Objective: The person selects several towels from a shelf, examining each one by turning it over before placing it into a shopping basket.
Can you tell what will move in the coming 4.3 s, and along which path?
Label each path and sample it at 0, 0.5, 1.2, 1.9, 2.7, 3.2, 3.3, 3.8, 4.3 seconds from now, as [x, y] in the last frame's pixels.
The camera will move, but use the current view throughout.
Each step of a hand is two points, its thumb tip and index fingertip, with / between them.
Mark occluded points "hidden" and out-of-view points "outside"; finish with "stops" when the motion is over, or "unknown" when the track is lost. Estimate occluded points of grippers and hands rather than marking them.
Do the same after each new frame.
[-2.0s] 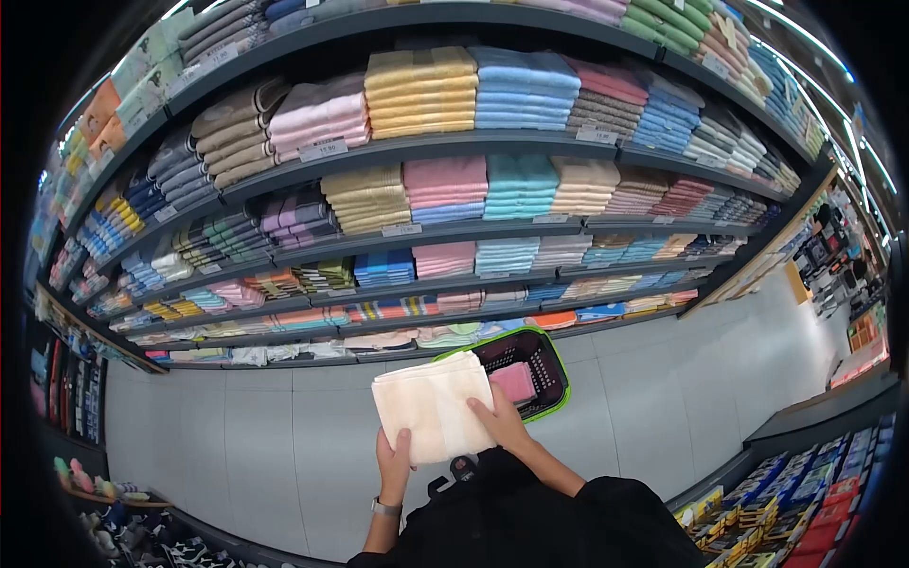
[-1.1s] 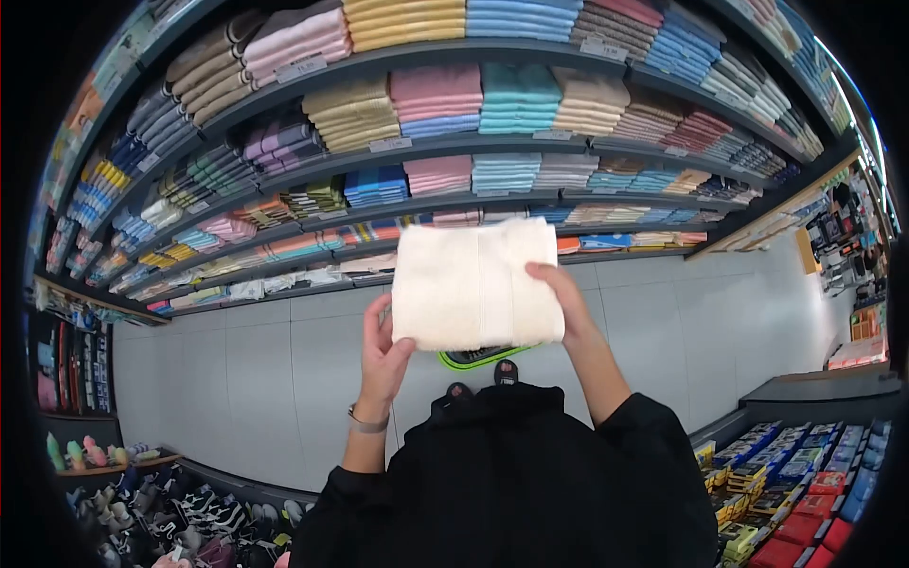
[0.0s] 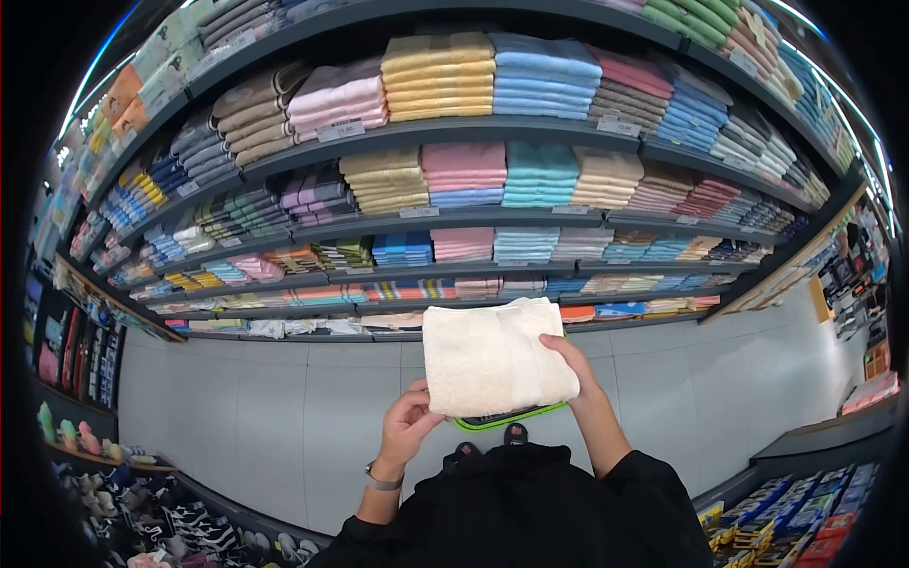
cream folded towel: [498, 358] [483, 367] [466, 376] [476, 352] [529, 383] [519, 376] stops
left hand: [442, 414]/[439, 402] [421, 427]/[420, 417] [402, 431]/[398, 424] [427, 359]/[438, 350] [436, 524]/[434, 521] [445, 535]/[444, 537] [449, 539]/[449, 542] [435, 445]/[437, 448] [398, 166]/[400, 159]
right hand: [545, 337]/[526, 332] [525, 350]/[511, 340] [498, 361]/[491, 347] [505, 335]/[505, 314] [539, 378]/[539, 372] [535, 373]/[538, 372] [539, 372]/[544, 371] [553, 374]/[552, 378] [541, 387]/[540, 385]

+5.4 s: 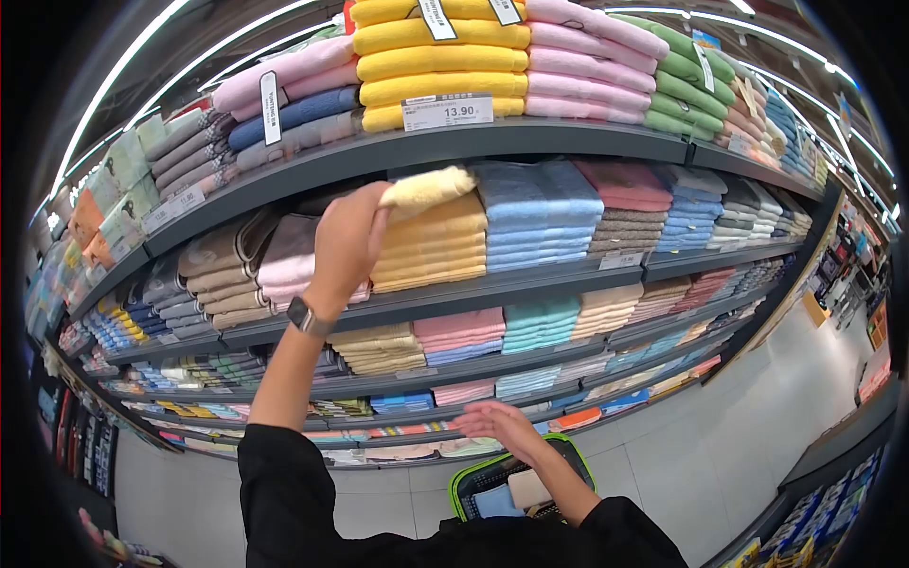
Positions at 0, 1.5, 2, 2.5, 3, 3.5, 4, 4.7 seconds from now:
yellow folded towel: [425, 190] [498, 429] [488, 439] [484, 441] [475, 443] [471, 462] [477, 435] [451, 452]
left hand: [387, 210]/[389, 189] [450, 456]/[439, 439] [481, 460]/[479, 450] [393, 433]/[394, 429] [403, 447]/[408, 412] [429, 454]/[412, 435] [423, 461]/[389, 411] [402, 429]/[409, 414]
right hand: [486, 409]/[468, 410] [526, 465]/[518, 442] [509, 482]/[503, 453] [516, 475]/[509, 450] [524, 468]/[516, 433] [522, 469]/[520, 429] [526, 416]/[505, 413] [503, 444]/[491, 428]

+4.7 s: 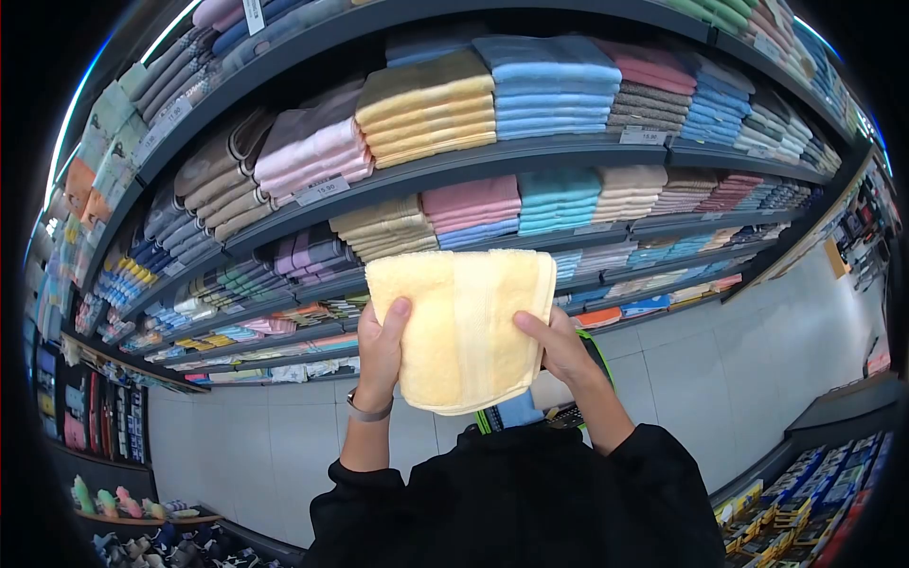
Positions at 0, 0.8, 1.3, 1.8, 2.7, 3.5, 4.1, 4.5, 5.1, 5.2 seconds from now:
yellow folded towel: [462, 329] [457, 328] [489, 326] [557, 379] [508, 402] [529, 393] [513, 401] [446, 409] stops
left hand: [404, 297]/[412, 282] [381, 281]/[393, 275] [446, 340]/[445, 311] [542, 387]/[566, 383] [487, 388]/[482, 379] [465, 535]/[465, 538] [480, 522]/[478, 524] [485, 533]/[484, 534] [453, 555]/[452, 553] [432, 561]/[431, 560]
right hand: [518, 314]/[505, 300] [505, 366]/[499, 325] [540, 345]/[535, 319] [613, 328]/[580, 330] [538, 397]/[535, 377] [538, 395]/[540, 384] [526, 398]/[530, 394] [529, 398]/[533, 389] [494, 430]/[503, 421] [495, 431]/[503, 423]

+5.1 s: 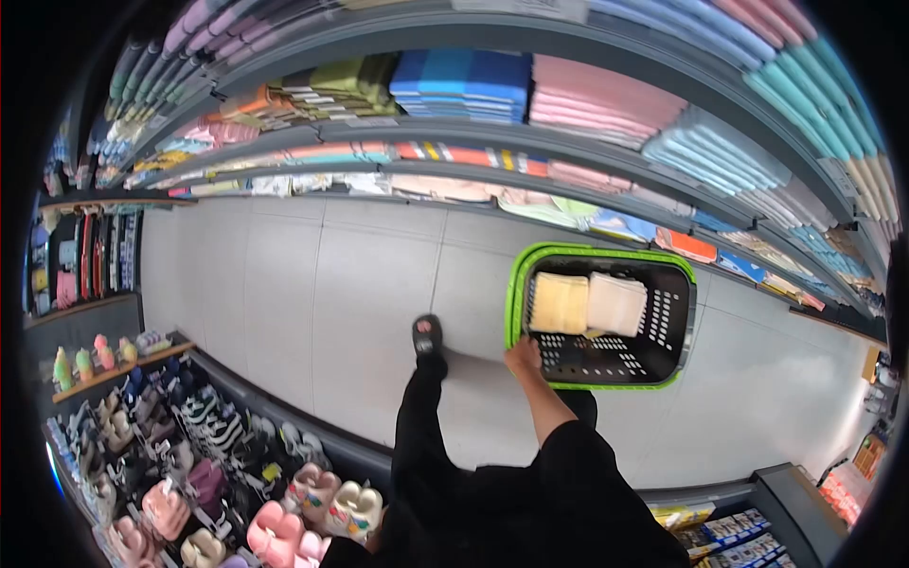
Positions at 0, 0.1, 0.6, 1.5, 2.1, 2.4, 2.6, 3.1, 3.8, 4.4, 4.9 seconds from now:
pale pink folded towel: hidden hidden hidden hidden hidden hidden hidden hidden [126, 257] [136, 334] [162, 340]
black shopping basket with green rim: [601, 317] [594, 316] [504, 295] [486, 291] stops
left hand: [399, 509]/[398, 501] [372, 506]/[373, 499] [304, 487]/[307, 481] [300, 421]/[305, 411] [84, 170]/[104, 148] unknown
right hand: [510, 347]/[527, 336] [510, 346]/[524, 337] [432, 324]/[442, 323] [388, 338]/[396, 343] [533, 424]/[544, 412] [558, 373]/[548, 372] [541, 355]/[530, 336] unknown

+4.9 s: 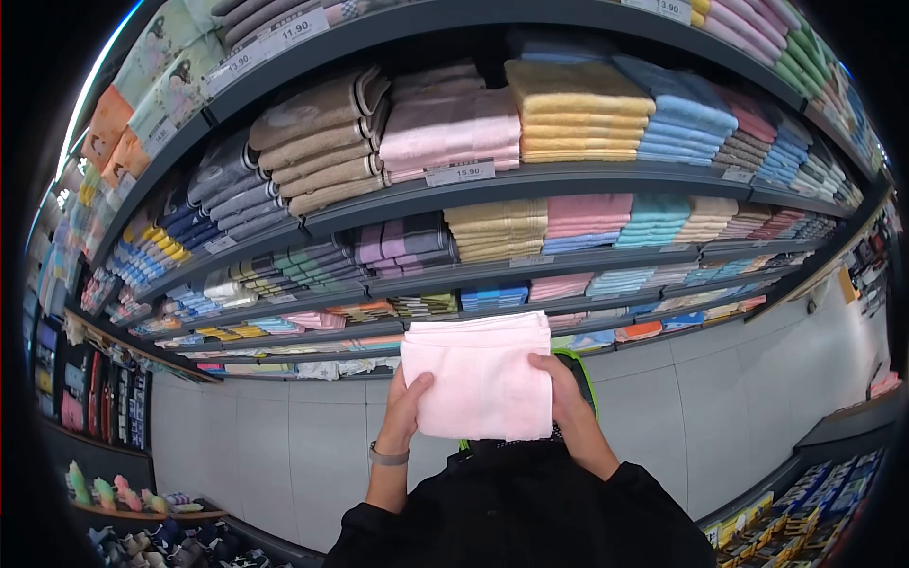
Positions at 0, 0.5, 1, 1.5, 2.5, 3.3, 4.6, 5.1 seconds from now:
pale pink folded towel: [477, 378] [475, 379] [468, 370] [470, 376] [474, 353] [493, 352] [532, 434] [552, 396]
left hand: [428, 375]/[424, 350] [426, 375]/[421, 351] [412, 348]/[410, 328] [403, 338]/[401, 312] [420, 368]/[415, 343] [437, 377]/[433, 353] [519, 436]/[518, 426] [542, 398]/[540, 393]
right hand: [534, 355]/[511, 350] [528, 359]/[508, 346] [512, 376]/[505, 353] [512, 378]/[503, 357] [553, 340]/[532, 318] [549, 363]/[543, 334] [570, 454]/[569, 455] [640, 473]/[636, 474]

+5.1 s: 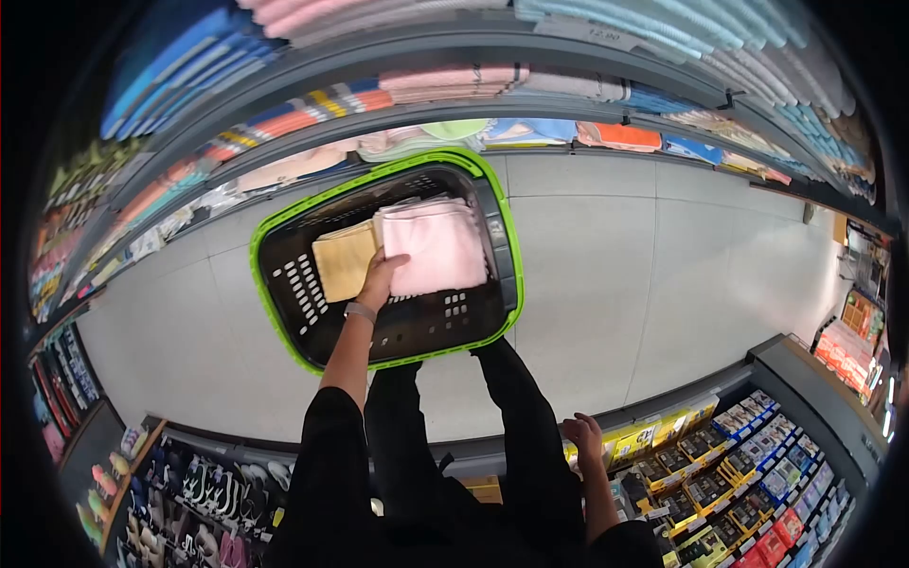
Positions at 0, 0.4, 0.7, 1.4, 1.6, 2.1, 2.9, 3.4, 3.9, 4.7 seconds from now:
left hand: [408, 257]/[406, 242] [375, 268]/[372, 263] [336, 409]/[344, 417] [203, 516]/[187, 487] [245, 511]/[230, 485] [273, 513]/[270, 504] [201, 567]/[175, 528] unknown
right hand: [580, 419]/[575, 413] [553, 420]/[547, 415] [449, 453]/[448, 447] [233, 567]/[239, 553] [217, 537]/[222, 522] [336, 479]/[333, 465] [160, 556]/[173, 549] unknown

